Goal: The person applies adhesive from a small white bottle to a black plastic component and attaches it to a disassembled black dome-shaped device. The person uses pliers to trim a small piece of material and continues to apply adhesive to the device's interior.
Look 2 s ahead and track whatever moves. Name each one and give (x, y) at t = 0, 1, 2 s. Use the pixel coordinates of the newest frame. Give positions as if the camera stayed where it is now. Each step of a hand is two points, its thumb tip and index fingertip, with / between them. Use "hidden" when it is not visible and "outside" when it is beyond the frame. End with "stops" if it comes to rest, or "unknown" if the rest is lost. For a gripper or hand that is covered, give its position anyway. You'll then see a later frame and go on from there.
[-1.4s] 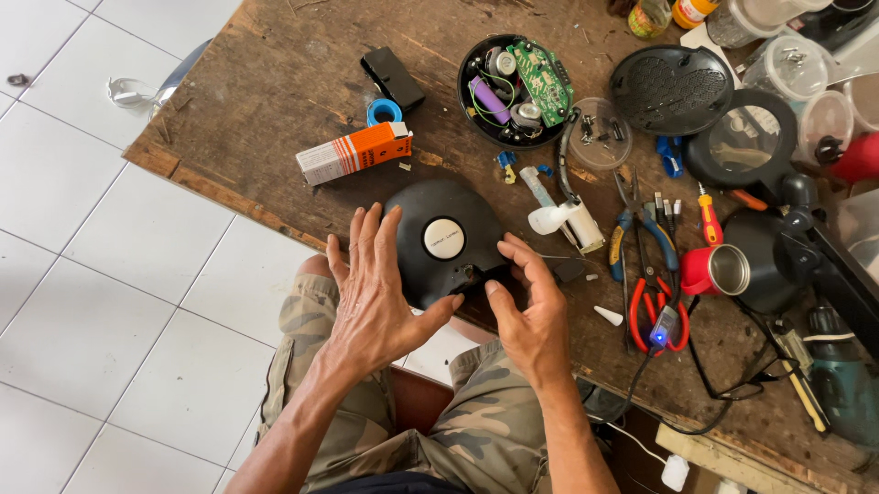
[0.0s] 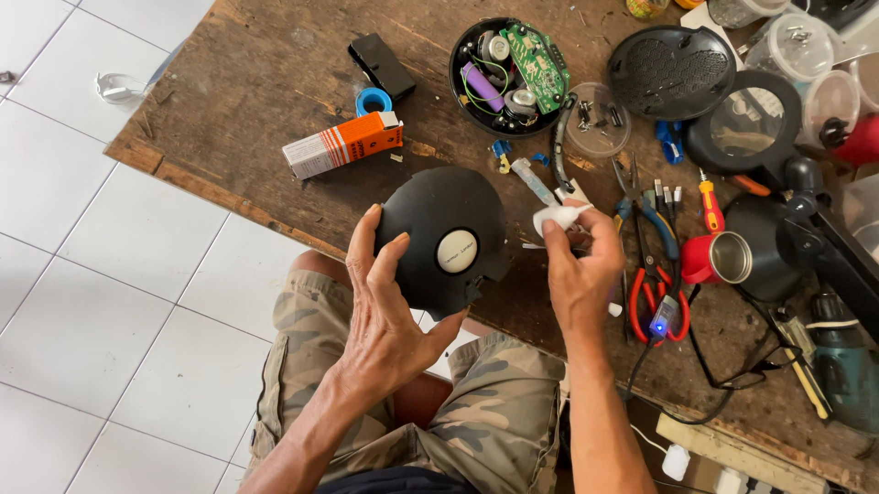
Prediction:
small white glue bottle: (556, 217) (532, 296) (523, 296)
left hand: (462, 302)/(403, 234) (469, 299)/(430, 245) (467, 300)/(430, 244)
right hand: (547, 219)/(565, 211) (541, 301)/(534, 283) (543, 299)/(527, 284)

